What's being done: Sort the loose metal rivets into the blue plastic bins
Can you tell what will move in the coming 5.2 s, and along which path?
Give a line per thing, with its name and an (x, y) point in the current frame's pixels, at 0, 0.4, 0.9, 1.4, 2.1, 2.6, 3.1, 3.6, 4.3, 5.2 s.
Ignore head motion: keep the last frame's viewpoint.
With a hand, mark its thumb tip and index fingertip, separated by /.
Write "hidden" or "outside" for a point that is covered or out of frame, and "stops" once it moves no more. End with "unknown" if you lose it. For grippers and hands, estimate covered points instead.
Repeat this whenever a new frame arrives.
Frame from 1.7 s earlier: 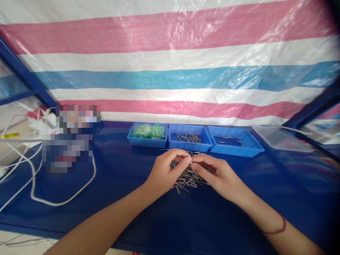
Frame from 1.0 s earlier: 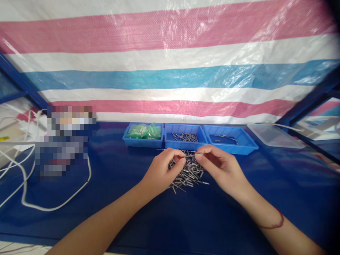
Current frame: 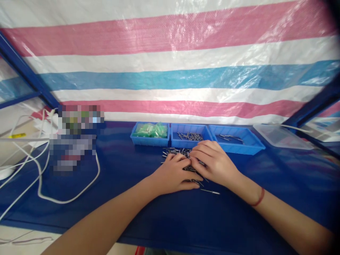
silver metal rivet: hidden hidden hidden (193, 161) (223, 133) hidden hidden hidden hidden hidden
silver metal rivet: (211, 192) (211, 192) (211, 192) (211, 192) (211, 192) (211, 192) (213, 197) (205, 176) (196, 150) (197, 144)
left hand: (200, 190)/(201, 181) (200, 181)/(199, 178) (195, 161)/(199, 160) (191, 158)/(192, 160) (203, 183)/(201, 164) (209, 204)/(214, 198) (210, 201)/(210, 202) (198, 167)/(199, 170) (191, 156)/(192, 158) (192, 159)/(193, 155)
right hand: (193, 160)/(190, 160) (198, 161)/(195, 164) (193, 169)/(193, 174) (191, 166)/(189, 168) (229, 134)/(227, 137) (224, 137)/(224, 135) (206, 154)/(204, 154) (199, 164)/(197, 168) (194, 163)/(188, 165) (204, 152)/(202, 153)

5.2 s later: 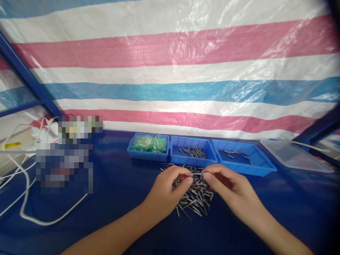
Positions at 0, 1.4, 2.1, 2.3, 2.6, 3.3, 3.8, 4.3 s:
left hand: (192, 181)/(193, 177) (195, 187)/(197, 187) (191, 183)/(194, 183) (195, 188)/(198, 188) (194, 185)/(192, 184) (197, 199)/(195, 197) (194, 193)/(192, 193) (194, 185)/(196, 184)
right hand: (206, 174)/(203, 175) (195, 194)/(192, 193) (202, 179)/(200, 178) (199, 183)/(197, 182) (200, 184)/(195, 181) (246, 152)/(245, 149) (203, 181)/(199, 181) (200, 183)/(198, 184)

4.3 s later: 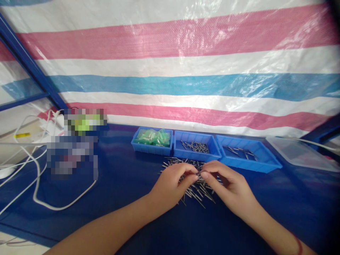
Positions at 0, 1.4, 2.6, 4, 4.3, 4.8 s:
silver metal rivet: (199, 174) (232, 140) hidden hidden hidden hidden
left hand: (197, 177)/(199, 176) (194, 180)/(198, 173) (196, 173)/(197, 168) (197, 177)/(200, 170) (198, 188)/(199, 176) (187, 171)/(188, 172)
right hand: (204, 176)/(202, 177) (240, 148)/(238, 149) (208, 169)/(205, 171) (241, 144)/(238, 141) (211, 168)/(207, 167) (190, 162)/(188, 167)

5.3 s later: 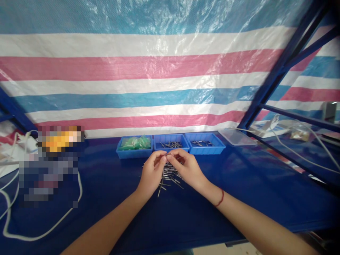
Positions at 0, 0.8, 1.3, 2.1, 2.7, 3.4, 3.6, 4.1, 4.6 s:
silver metal rivet: hidden hidden hidden hidden hidden (168, 155) (180, 143) hidden hidden
left hand: (166, 157)/(166, 155) (164, 157)/(165, 155) (173, 172)/(174, 164) (168, 161)/(168, 161) (166, 159)/(168, 159) (164, 156)/(165, 156) (165, 158)/(164, 152) (167, 192)/(164, 167) (180, 188)/(168, 160)
right hand: (169, 157)/(168, 157) (172, 156)/(170, 158) (195, 137)/(195, 138) (171, 163)/(170, 167) (169, 162)/(167, 165) (172, 156)/(172, 156) (185, 143)/(185, 144) (190, 142)/(189, 143) (189, 186)/(185, 162)

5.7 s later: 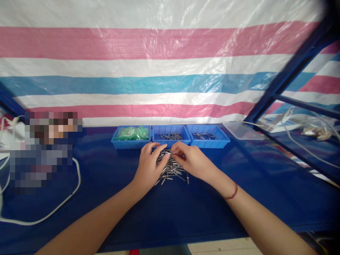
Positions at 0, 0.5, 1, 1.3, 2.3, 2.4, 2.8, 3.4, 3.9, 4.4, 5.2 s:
silver metal rivet: hidden hidden hidden hidden hidden hidden (170, 151) (170, 150) (171, 143) hidden hidden
left hand: (167, 156)/(167, 148) (166, 154)/(168, 155) (167, 155)/(167, 155) (166, 153)/(166, 153) (176, 172)/(173, 171) (174, 169)/(172, 170) (167, 154)/(168, 154) (168, 156)/(169, 157) (167, 154)/(166, 149) (180, 178)/(192, 178) (179, 167)/(182, 167)
right hand: (175, 156)/(169, 153) (172, 151)/(170, 146) (170, 151)/(172, 152) (172, 149)/(172, 150) (181, 151)/(182, 156) (180, 152)/(181, 157) (173, 151)/(175, 154) (172, 150)/(171, 152) (178, 145)/(177, 148) (198, 130)/(198, 129) (185, 144)/(180, 145)

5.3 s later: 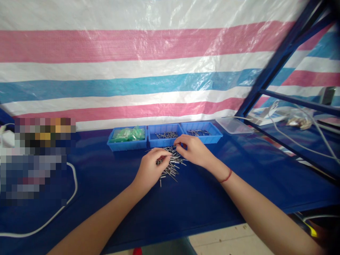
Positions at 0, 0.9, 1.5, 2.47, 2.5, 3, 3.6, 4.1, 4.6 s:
silver metal rivet: hidden hidden hidden hidden hidden (164, 150) (164, 150) (164, 149) (193, 124)
left hand: (169, 158)/(173, 157) (161, 181)/(151, 164) (150, 177)/(149, 181) (160, 161)/(161, 160) (160, 161)/(161, 160) (163, 157)/(162, 155) (165, 156)/(165, 156) (162, 152)/(161, 153) (165, 158)/(166, 160)
right hand: (178, 146)/(174, 149) (181, 173)/(176, 154) (178, 169)/(173, 157) (170, 156)/(166, 157) (170, 155)/(166, 156) (168, 152)/(165, 153) (166, 150)/(166, 152) (168, 150)/(167, 150) (194, 127)/(193, 131)

